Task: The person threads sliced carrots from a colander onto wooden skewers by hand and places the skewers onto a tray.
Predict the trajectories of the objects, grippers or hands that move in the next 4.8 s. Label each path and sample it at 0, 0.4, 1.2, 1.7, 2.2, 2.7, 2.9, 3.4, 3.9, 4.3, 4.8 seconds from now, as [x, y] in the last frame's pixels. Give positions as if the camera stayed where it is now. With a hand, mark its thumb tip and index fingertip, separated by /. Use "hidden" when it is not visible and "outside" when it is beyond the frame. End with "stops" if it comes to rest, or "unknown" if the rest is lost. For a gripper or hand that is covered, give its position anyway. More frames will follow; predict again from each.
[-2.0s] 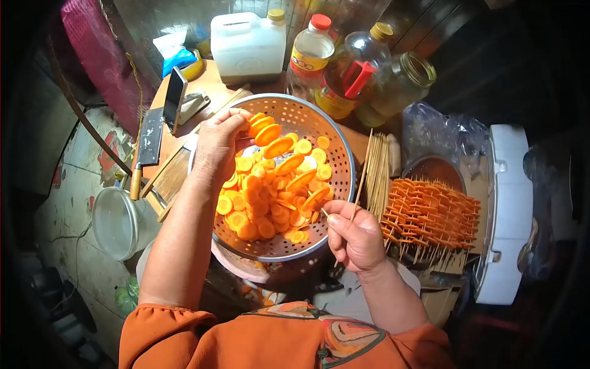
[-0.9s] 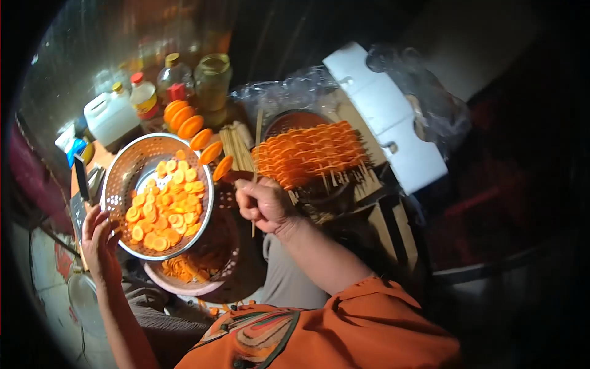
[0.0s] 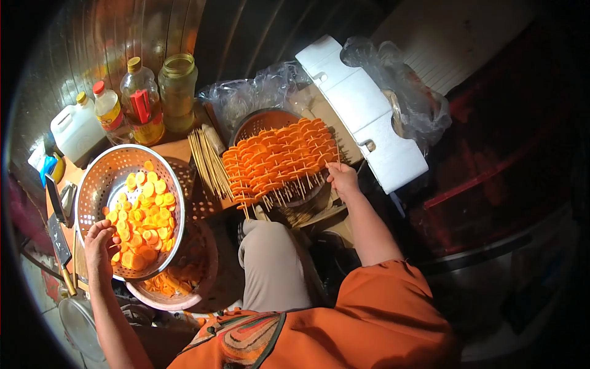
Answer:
wooden skewer: [338, 161] [285, 166] [132, 184] [135, 213] [128, 217] [123, 212] [117, 206] [124, 180] [125, 170] [128, 169] [125, 178]
round carrot slice: hidden hidden hidden [114, 199] [107, 201] [112, 202] [128, 208] [138, 190] [139, 181] [142, 181] [139, 187]
left hand: [107, 229]/[107, 223] [109, 224]/[108, 219] [144, 235]/[140, 222] [111, 202]/[110, 202] [107, 204]/[105, 205] [112, 204]/[109, 205] [125, 215]/[123, 210] [95, 219]/[91, 209] [135, 227]/[135, 219] [131, 227]/[131, 220] [153, 245]/[149, 234]
right hand: [330, 167]/[327, 165] [333, 170]/[334, 171] [153, 201]/[147, 201] [151, 219]/[150, 224] [144, 225]/[143, 229] [140, 222]/[139, 227] [140, 217]/[139, 224] [145, 196]/[146, 205] [147, 186]/[148, 196] [150, 185]/[151, 196] [147, 192]/[149, 203]

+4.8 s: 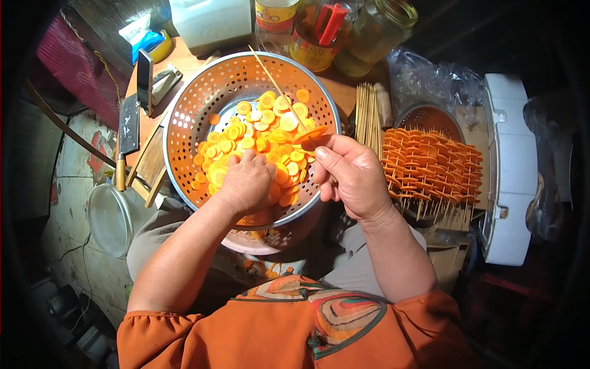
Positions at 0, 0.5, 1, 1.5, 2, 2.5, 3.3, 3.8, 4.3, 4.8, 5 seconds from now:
wooden skewer: [292, 110] [284, 116] [244, 150] [245, 149] [263, 138] [272, 126] [302, 104] [292, 105] [291, 110] [302, 108] [304, 108]
round carrot slice: [311, 136] [305, 143] [282, 176] [282, 175] [286, 162] [291, 148] [320, 132] [314, 133] [309, 134] [320, 132] [322, 132]
round carrot slice: hidden hidden [194, 102] [198, 102] [259, 130] [276, 130] [308, 109] [299, 111] [294, 112] [305, 110] [307, 111]
left hand: [266, 191]/[266, 177] [252, 161]/[245, 155] [192, 109]/[189, 106] [195, 108]/[193, 104] [257, 138]/[251, 132] [264, 146]/[261, 130] [210, 127]/[209, 99] [261, 161]/[270, 139] [212, 156]/[209, 151] [199, 130]/[195, 124] [215, 136]/[207, 117]
right hand: [321, 149]/[317, 165] [318, 158]/[314, 171] [294, 186]/[289, 195] [293, 187]/[293, 198] [299, 173]/[292, 183] [304, 161]/[294, 167] [333, 144]/[325, 153] [327, 145]/[319, 154] [323, 147]/[315, 156] [333, 146]/[325, 154] [335, 146]/[329, 158]

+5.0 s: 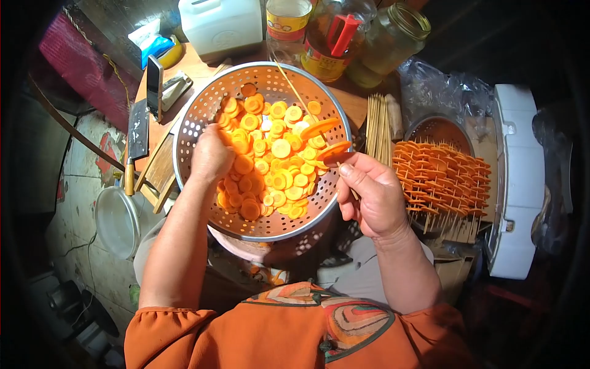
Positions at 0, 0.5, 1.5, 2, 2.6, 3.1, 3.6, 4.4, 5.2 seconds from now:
wooden skewer: [316, 125] [309, 125] [304, 128] [299, 128] [298, 129] [280, 158] [270, 164] [282, 151] [291, 139]
round carrot slice: [334, 150] [327, 152] [322, 153] [318, 153] [317, 153] [303, 174] [297, 183] [298, 171] [310, 164]
round carrot slice: [319, 128] [314, 129] [307, 130] [302, 131] [302, 133] [283, 158] [277, 169] [284, 153] [297, 145]
round carrot slice: hidden hidden hidden hidden [235, 143] [243, 136] [221, 112] [270, 136] [282, 128]
left hand: [226, 146]/[218, 127] [312, 195]/[312, 156] [235, 158]/[231, 137] [253, 191]/[252, 162] [236, 143]/[226, 141] [244, 134]/[243, 133] [218, 119]/[217, 115] [267, 142]/[264, 136] [272, 169]/[265, 163]
right hand: [346, 165]/[339, 176] [341, 165]/[330, 170] [336, 167]/[323, 172] [331, 166]/[320, 174] [332, 167]/[322, 177] [317, 188]/[311, 199] [309, 197]/[305, 205] [311, 181]/[302, 189] [324, 177]/[313, 182]

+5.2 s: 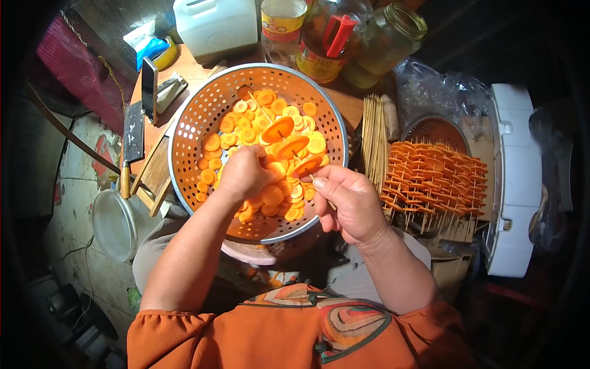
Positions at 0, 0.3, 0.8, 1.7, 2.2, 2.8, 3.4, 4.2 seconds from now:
wooden skewer: [287, 141] [273, 162] [266, 164] [276, 146] [277, 137] [278, 138] [275, 132] [270, 136]
round carrot slice: [306, 167] [296, 183] [291, 185] [298, 176] [300, 170] [301, 167] [293, 156] [290, 162]
round carrot slice: [292, 148] [277, 166] [271, 169] [285, 156] [284, 147] [288, 151] [282, 142] [278, 147]
round carrot slice: [277, 130] [259, 150] [253, 154] [269, 135] [269, 128] [268, 128] [263, 118] [265, 130]
round carrot slice: [274, 172] [222, 110] [219, 110] [255, 119] [256, 111] [256, 111] [250, 103] [244, 109]
left hand: [268, 171]/[261, 165] [221, 115]/[216, 111] [216, 113]/[211, 111] [247, 130]/[242, 116] [280, 159]/[274, 147] [284, 161]/[278, 151] [257, 146]/[254, 133] [257, 139]/[258, 127]
right hand: [320, 179]/[309, 185] [311, 194]/[307, 206] [304, 199]/[300, 211] [313, 187]/[309, 197] [310, 185]/[301, 193] [311, 180]/[307, 192] [314, 182]/[299, 177] [312, 186]/[295, 181]

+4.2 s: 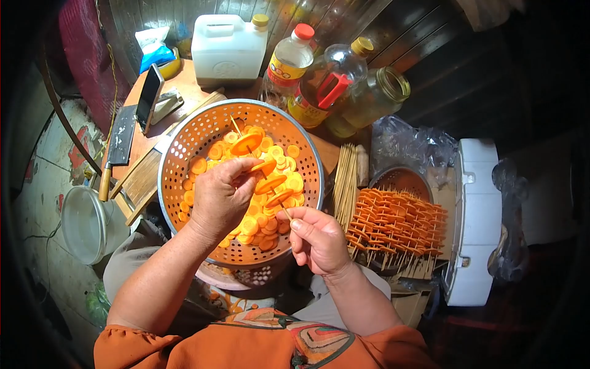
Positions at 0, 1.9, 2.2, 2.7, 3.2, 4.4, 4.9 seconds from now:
wooden skewer: [265, 173] [285, 175] [295, 174] [291, 176] [272, 185] [261, 187] [272, 178]
round carrot slice: [279, 198] [298, 196] [306, 195] [303, 198] [289, 206] [278, 210] [288, 200]
round carrot slice: [270, 184] [290, 181] [299, 181] [296, 183] [279, 193] [269, 198] [279, 186]
round carrot slice: [262, 167] [282, 167] [292, 166] [288, 169] [269, 179] [259, 182] [271, 172]
round carrot slice: [246, 145] [274, 154] [284, 154] [280, 156] [259, 167] [250, 170] [262, 160]
round carrot slice: hidden hidden hidden [257, 210] [217, 149] [242, 156] [256, 149]
left hand: [254, 174]/[256, 163] [231, 233]/[239, 231] [227, 174]/[230, 168] [251, 213]/[248, 204] [214, 153]/[208, 146] [236, 159]/[233, 156] [227, 161]/[229, 151]
right hand: [296, 221]/[281, 215] [311, 210]/[297, 208] [318, 210]/[304, 207] [315, 212]/[301, 210] [303, 219]/[290, 219] [292, 224]/[282, 223] [300, 215]/[288, 213]

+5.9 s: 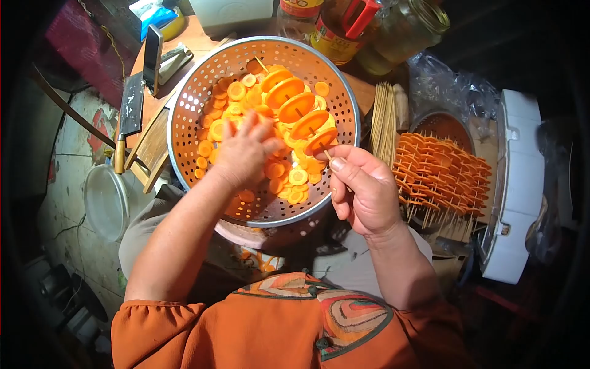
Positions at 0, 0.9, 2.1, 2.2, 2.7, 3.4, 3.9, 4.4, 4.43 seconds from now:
wooden skewer: [301, 115] [310, 111] [326, 105] [325, 103] [347, 97] [338, 93] stops
round carrot slice: [321, 141] [330, 138] [344, 134] [344, 133] [364, 126] [356, 125] stops
round carrot slice: [310, 124] [318, 120] [334, 116] [333, 115] [356, 108] [346, 107] stops
round carrot slice: [297, 107] [305, 104] [322, 97] [322, 96] [345, 90] [334, 87] stops
round carrot slice: [285, 93] [295, 89] [311, 82] [310, 81] [336, 74] [325, 71] stops
round carrot slice: [276, 81] [286, 77] [305, 69] [303, 68] [328, 61] [317, 57] stops
left hand: [262, 166]/[277, 146] [254, 176]/[254, 167] [242, 133]/[239, 124] [245, 144]/[240, 135] [294, 122]/[288, 84] [278, 162]/[282, 145] [261, 107]/[269, 83] [219, 91]/[218, 72] [222, 100]/[217, 78]
right hand: [339, 158]/[323, 156] [347, 157]/[331, 155] [361, 153]/[344, 150] [361, 152]/[342, 148] [379, 147]/[360, 140] [373, 145]/[356, 142] stops

